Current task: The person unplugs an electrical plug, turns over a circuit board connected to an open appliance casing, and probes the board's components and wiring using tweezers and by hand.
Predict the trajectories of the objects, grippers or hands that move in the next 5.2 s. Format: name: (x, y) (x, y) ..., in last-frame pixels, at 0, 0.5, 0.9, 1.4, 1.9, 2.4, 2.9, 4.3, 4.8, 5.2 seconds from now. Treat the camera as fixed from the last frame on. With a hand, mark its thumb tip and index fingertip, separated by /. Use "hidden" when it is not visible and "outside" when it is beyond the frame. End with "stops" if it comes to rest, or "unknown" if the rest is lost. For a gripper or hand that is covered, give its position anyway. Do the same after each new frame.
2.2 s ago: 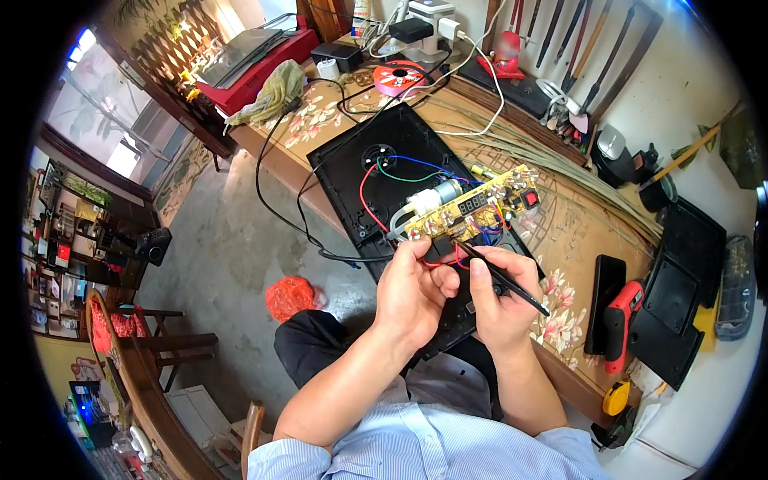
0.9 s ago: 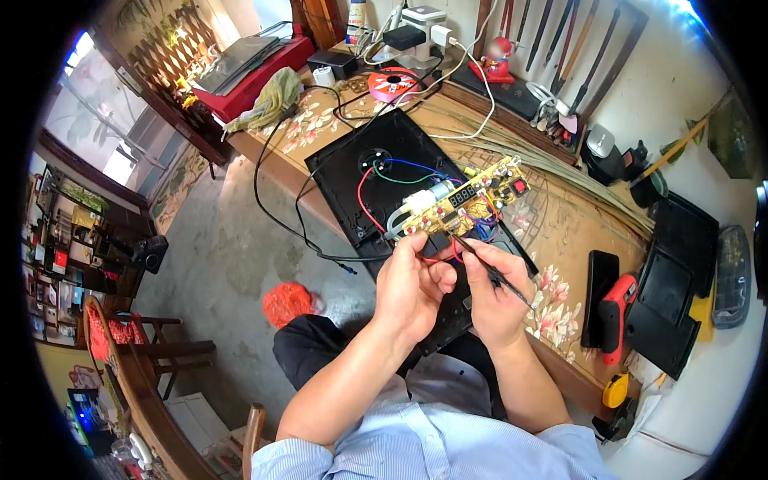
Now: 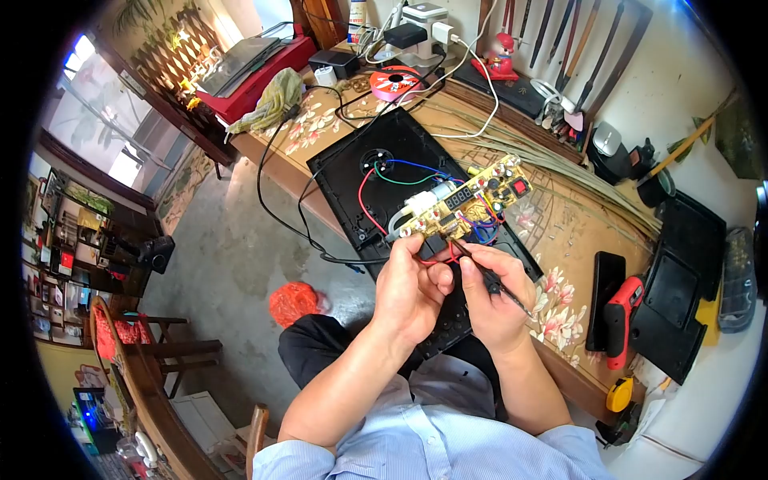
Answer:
black tweezers: (490, 278) (499, 269) (497, 272) (500, 275) (498, 280) (496, 289) (506, 280) (508, 269) (502, 271) (502, 271)
left hand: (412, 235)/(442, 235) (414, 237)/(440, 235) (414, 236)/(440, 236) (420, 239)/(443, 243) (430, 242)/(446, 241) (432, 243)/(446, 241) (434, 244)/(449, 241) (410, 235)/(443, 238) stops
right hand: (464, 260)/(476, 255) (468, 258)/(478, 246) (468, 258)/(478, 248) (472, 258)/(480, 250) (471, 261)/(484, 255) (474, 267)/(484, 257) (480, 266)/(489, 255) (476, 255)/(491, 247) (468, 255)/(482, 249) (472, 254)/(484, 250)

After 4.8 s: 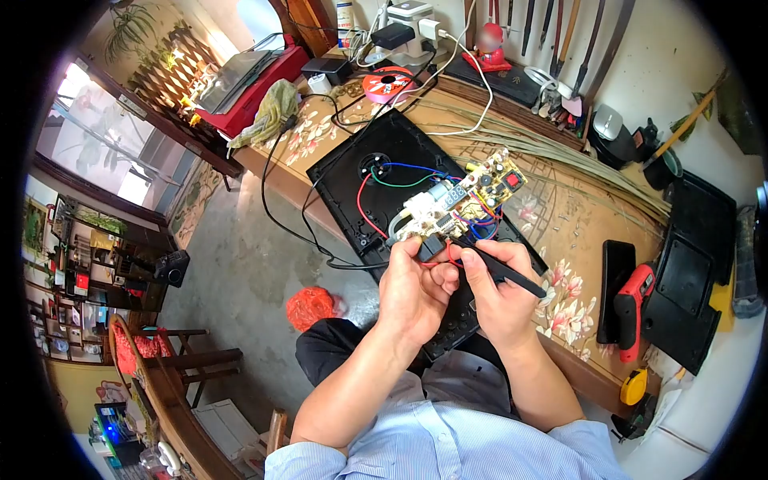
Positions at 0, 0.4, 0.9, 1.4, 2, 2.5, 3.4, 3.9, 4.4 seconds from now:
yellow and green circuit board: (460, 202) (461, 202) (463, 203) (460, 204) (464, 205) (469, 208) (480, 221) stops
black tweezers: (500, 269) (500, 270) (509, 268) (510, 265) (503, 272) (508, 274) (476, 256) hidden hidden
left hand: (409, 239)/(442, 239) (411, 238)/(443, 239) (412, 239)/(445, 237) (414, 238)/(447, 242) (414, 238)/(446, 239) (418, 242)/(448, 240) (439, 257)/(456, 243) (445, 259)/(457, 249) (446, 260)/(460, 246)
right hand: (465, 255)/(480, 248) (469, 254)/(481, 249) (473, 253)/(481, 249) (475, 252)/(480, 251) (471, 258)/(484, 252) (498, 268)/(507, 253) (487, 289)/(491, 260) (491, 295)/(493, 265) (495, 294)/(498, 274)

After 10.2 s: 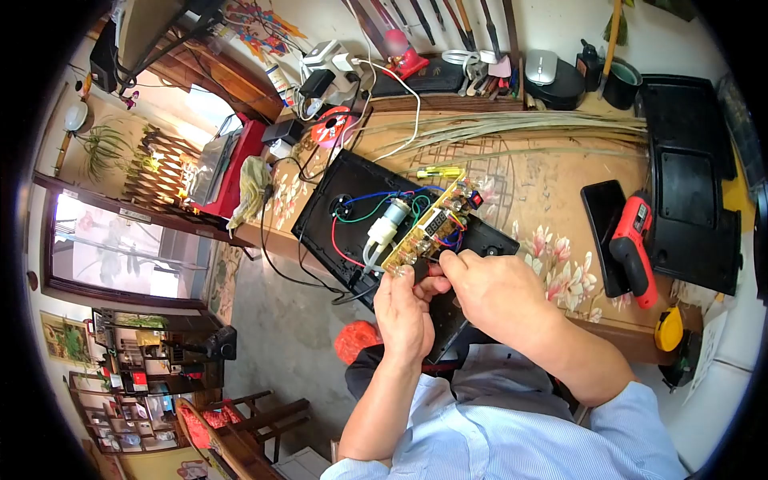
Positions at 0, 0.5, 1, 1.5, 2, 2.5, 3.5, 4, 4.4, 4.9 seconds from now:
black tweezers: (432, 259) (433, 259) (433, 259) (449, 250) (444, 255) (481, 248) (436, 269) (433, 267) (433, 267) hidden
left hand: (403, 266)/(417, 253) (404, 266)/(417, 250) (405, 265)/(418, 251) (389, 264)/(413, 258) (384, 261)/(411, 254) (391, 266)/(414, 255) (402, 277)/(416, 258) stops
right hand: (457, 281)/(462, 273) (457, 282)/(461, 272) (458, 282)/(461, 273) (462, 271)/(466, 256) (457, 270)/(459, 255) (467, 254)/(476, 250) (454, 289)/(452, 269) stops

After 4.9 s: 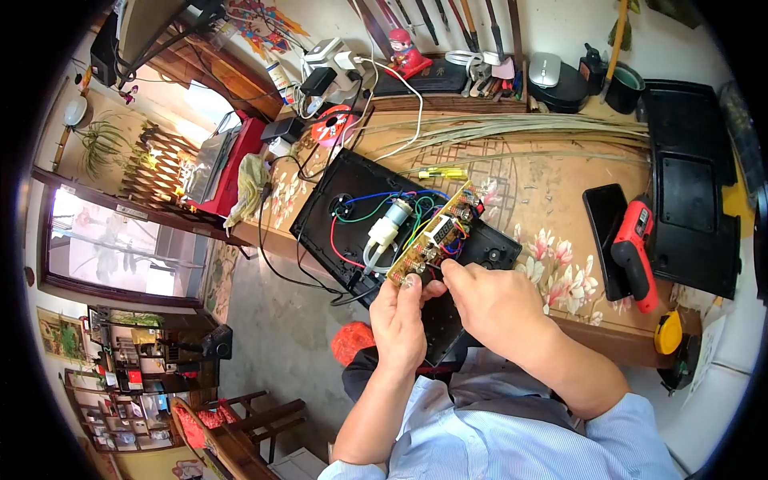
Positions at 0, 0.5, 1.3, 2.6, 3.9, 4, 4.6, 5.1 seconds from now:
yellow and green circuit board: (434, 234) (434, 234) (429, 228) (433, 231) (423, 228) (422, 226) (427, 232) (455, 278)
black tweezers: hidden hidden (428, 265) hidden (456, 257) (457, 253) (503, 243) (513, 237)
left hand: (409, 275)/(420, 257) (410, 274)/(420, 255) (393, 268)/(411, 258) (403, 273)/(415, 256) (381, 262)/(403, 254) (381, 261)/(403, 253) (391, 273)/(404, 257) (422, 328)/(424, 291)
right hand: (457, 290)/(458, 275) (456, 288)/(459, 278) (453, 286)/(455, 276) (458, 290)/(457, 274) (466, 270)/(467, 256) (468, 268)/(467, 254) (482, 251)/(487, 245) (489, 231)/(489, 219)

